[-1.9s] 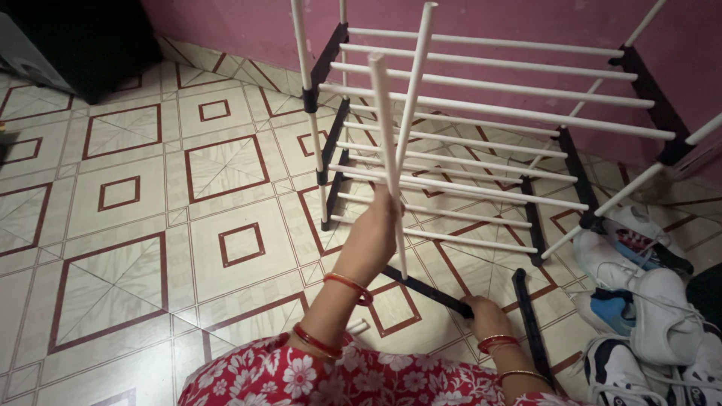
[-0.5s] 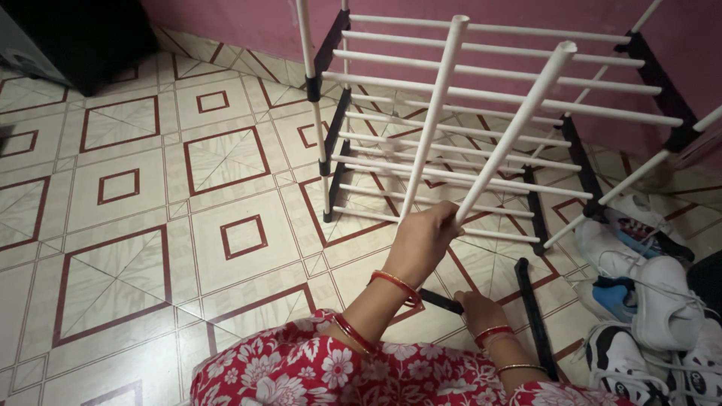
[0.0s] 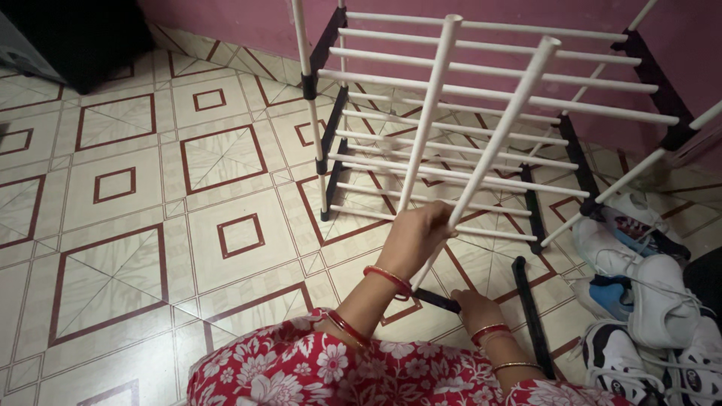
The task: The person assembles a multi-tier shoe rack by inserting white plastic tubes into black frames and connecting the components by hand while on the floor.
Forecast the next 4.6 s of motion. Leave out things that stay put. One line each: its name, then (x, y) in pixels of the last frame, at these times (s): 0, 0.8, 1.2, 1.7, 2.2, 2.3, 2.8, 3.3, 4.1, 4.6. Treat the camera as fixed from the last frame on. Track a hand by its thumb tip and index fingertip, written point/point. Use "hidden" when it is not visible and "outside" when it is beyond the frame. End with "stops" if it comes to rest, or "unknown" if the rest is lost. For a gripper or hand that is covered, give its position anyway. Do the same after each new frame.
white plastic tube: (479, 168) (487, 172) (488, 169) (492, 171) (490, 173) (490, 171) (492, 186) (506, 190) (500, 191) (491, 187)
left hand: (455, 231)/(455, 217) (458, 230)/(458, 219) (459, 231)/(456, 219) (462, 235)/(454, 229) (461, 235)/(456, 229) (463, 235)/(456, 227) (454, 252)/(444, 244) (378, 286)/(381, 274) (379, 286)/(381, 277) (379, 292)/(381, 279)
right hand: (465, 306)/(456, 300) (465, 307)/(456, 299) (466, 306)/(456, 298) (455, 308)/(457, 297) (454, 310)/(457, 300) (454, 310)/(457, 300) (467, 231)/(473, 197) (467, 226)/(462, 224) (468, 214)/(463, 209) (604, 83)/(552, 125)

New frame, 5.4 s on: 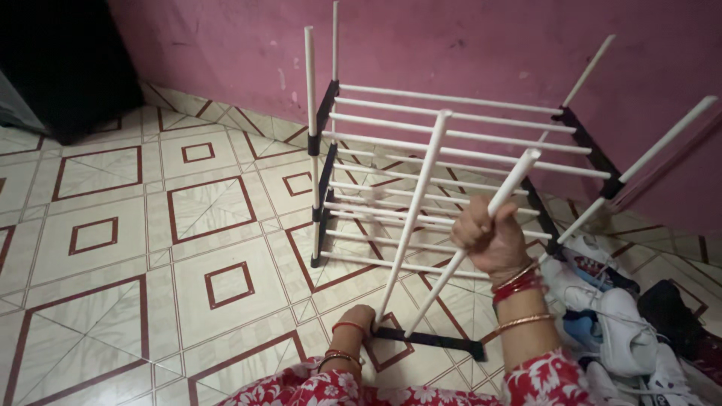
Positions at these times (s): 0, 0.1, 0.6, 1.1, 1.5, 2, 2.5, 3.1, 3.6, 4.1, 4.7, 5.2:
black plastic frame bar: (423, 338) (425, 336) (425, 338) (422, 339) (421, 343) (423, 339) (426, 340) (443, 358) (434, 363) (436, 378) (437, 389) (418, 355)
white plastic tube: (411, 221) (411, 221) (411, 221) (411, 221) (411, 221) (411, 221) (411, 221) (432, 232) (428, 243) (432, 253) (444, 291) (410, 236)
white plastic tube: (468, 244) (477, 236) (474, 237) (475, 238) (479, 244) (472, 246) (477, 245) (470, 248) (475, 251) (473, 260) (478, 265) (484, 259)
left hand: (369, 340)/(370, 328) (368, 342)/(370, 327) (368, 346)/(370, 331) (367, 347)/(369, 332) (366, 349)/(368, 335) (369, 343)/(370, 332) (370, 348)/(371, 334) (416, 248)/(420, 260) (419, 255)/(417, 278) (414, 254)/(415, 278) (448, 231)/(446, 238) (461, 172)/(472, 187)
right hand: (518, 197)/(493, 225) (524, 195)/(495, 220) (505, 190)/(484, 210) (503, 216)/(476, 235) (495, 220)/(475, 238) (530, 181)/(502, 203) (562, 155)/(523, 176) (551, 154)/(517, 175) (552, 155)/(516, 169) (559, 158)/(525, 170) (540, 192)/(515, 203) (541, 201)/(514, 212)

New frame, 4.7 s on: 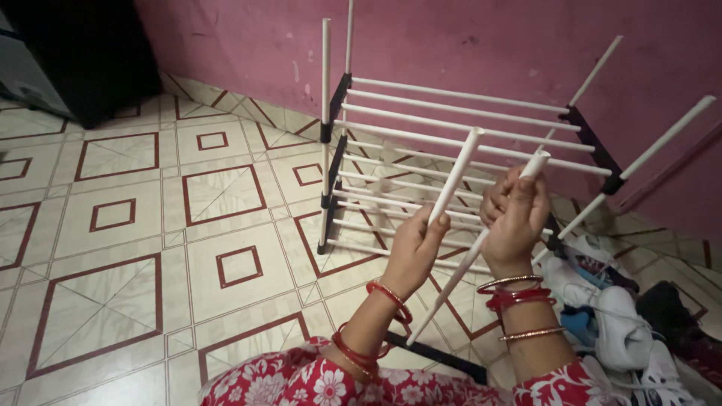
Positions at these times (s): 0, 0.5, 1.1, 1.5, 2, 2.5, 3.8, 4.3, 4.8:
black plastic frame bar: (429, 352) (412, 316) (426, 333) (430, 327) (438, 332) (436, 329) (421, 310) (416, 297) (418, 310)
white plastic tube: (430, 231) (420, 210) (418, 223) (421, 215) (428, 224) (428, 222) (417, 186) (404, 168) (403, 171)
white plastic tube: (475, 249) (474, 237) (473, 247) (480, 243) (470, 246) (479, 239) (445, 175) stops
left hand: (446, 214)/(445, 221) (459, 155)/(470, 172) (440, 136)/(448, 175) (457, 125)/(463, 152) (464, 132)/(463, 158) (468, 130)/(464, 155) (396, 242)/(398, 238) (391, 244)/(386, 219) (364, 297)/(364, 294)
right hand: (533, 177)/(510, 188) (533, 184)/(509, 196) (524, 183)/(504, 194) (535, 177)/(514, 186) (545, 159)/(516, 182) (554, 154)/(522, 169) (460, 354)/(465, 327) (442, 346)/(452, 318) (442, 344)/(456, 316)

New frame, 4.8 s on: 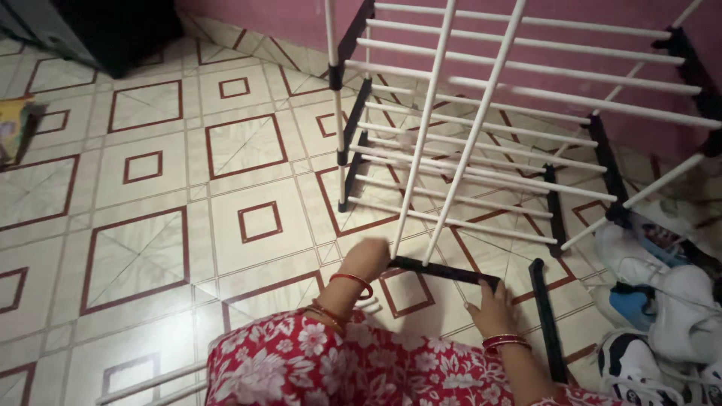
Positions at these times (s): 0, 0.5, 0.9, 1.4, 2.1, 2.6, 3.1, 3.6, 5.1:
white plastic tube: (186, 371) (195, 364) (200, 363) (338, 302) (482, 239) (443, 105) (461, 115) (463, 128) (485, 141)
left hand: (382, 256)/(382, 252) (365, 298)/(366, 289) (399, 274)/(403, 264) (457, 302)/(471, 289) (409, 254)/(408, 241) (434, 214)/(435, 209) (453, 228)/(451, 223) (451, 234)/(450, 230) (458, 241)/(457, 236)
right hand: (465, 305)/(483, 278) (465, 303)/(481, 277) (462, 299)/(467, 277) (483, 279)/(469, 285) (653, 278)/(648, 269) (498, 279)/(496, 268) (486, 285)/(488, 272) (473, 299)/(478, 285) (470, 303)/(477, 286)

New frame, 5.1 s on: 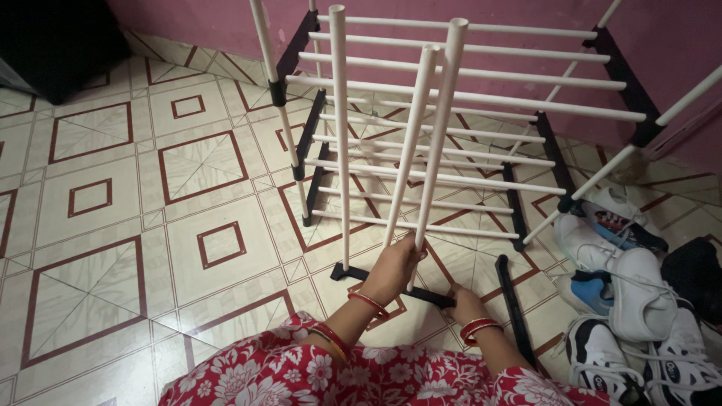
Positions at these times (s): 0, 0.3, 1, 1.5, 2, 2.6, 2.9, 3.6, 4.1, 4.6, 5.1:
white plastic tube: (434, 156) (448, 162) (483, 182) (472, 180) (477, 180) (470, 176) (473, 176) (473, 179) (468, 176) stops
left hand: (423, 254)/(422, 249) (425, 255)/(426, 249) (440, 267)/(436, 247) (440, 254)/(433, 243) (447, 249)/(448, 235) (447, 250)/(437, 233) (444, 245)/(446, 229) (442, 245)/(441, 239) (442, 248)/(435, 237) (439, 245)/(439, 235) (443, 240)/(438, 229)

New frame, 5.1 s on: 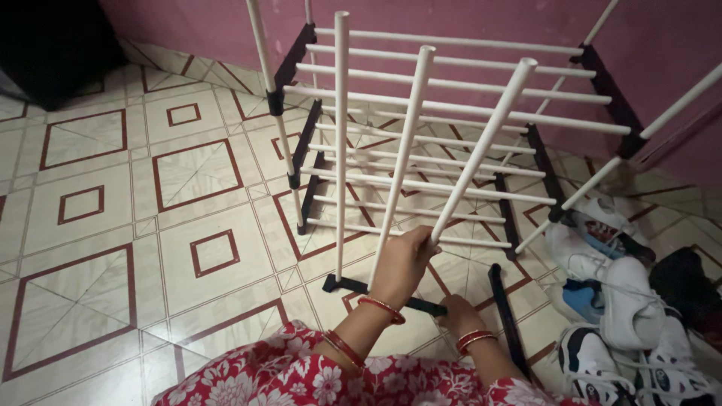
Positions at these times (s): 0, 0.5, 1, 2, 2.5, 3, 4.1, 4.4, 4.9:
black plastic frame bar: (391, 298) (391, 300) (392, 297) (398, 304) (400, 305) (401, 309) (400, 309) (397, 313) (391, 313)
white plastic tube: (398, 170) (398, 170) (398, 170) (409, 181) (408, 186) (418, 199) (414, 167) (415, 168) (397, 168)
white plastic tube: (463, 184) (466, 187) (469, 192) (474, 197) (474, 197) (474, 197) (457, 173) (458, 172) (444, 170)
left hand: (438, 249)/(433, 238) (444, 250)/(441, 239) (441, 238)/(438, 216) (404, 220)/(403, 208) (401, 220)/(400, 209) (401, 235)/(400, 214) (389, 250)/(387, 224) (384, 256)/(381, 245) (336, 340)/(331, 330)
right hand: (438, 321)/(441, 314) (437, 322)/(444, 311) (437, 323)/(445, 311) (443, 323)/(446, 313) (444, 326)/(448, 313) (449, 318)/(449, 294) (428, 263)/(422, 261) (426, 269)/(425, 261) (413, 329)/(434, 296)

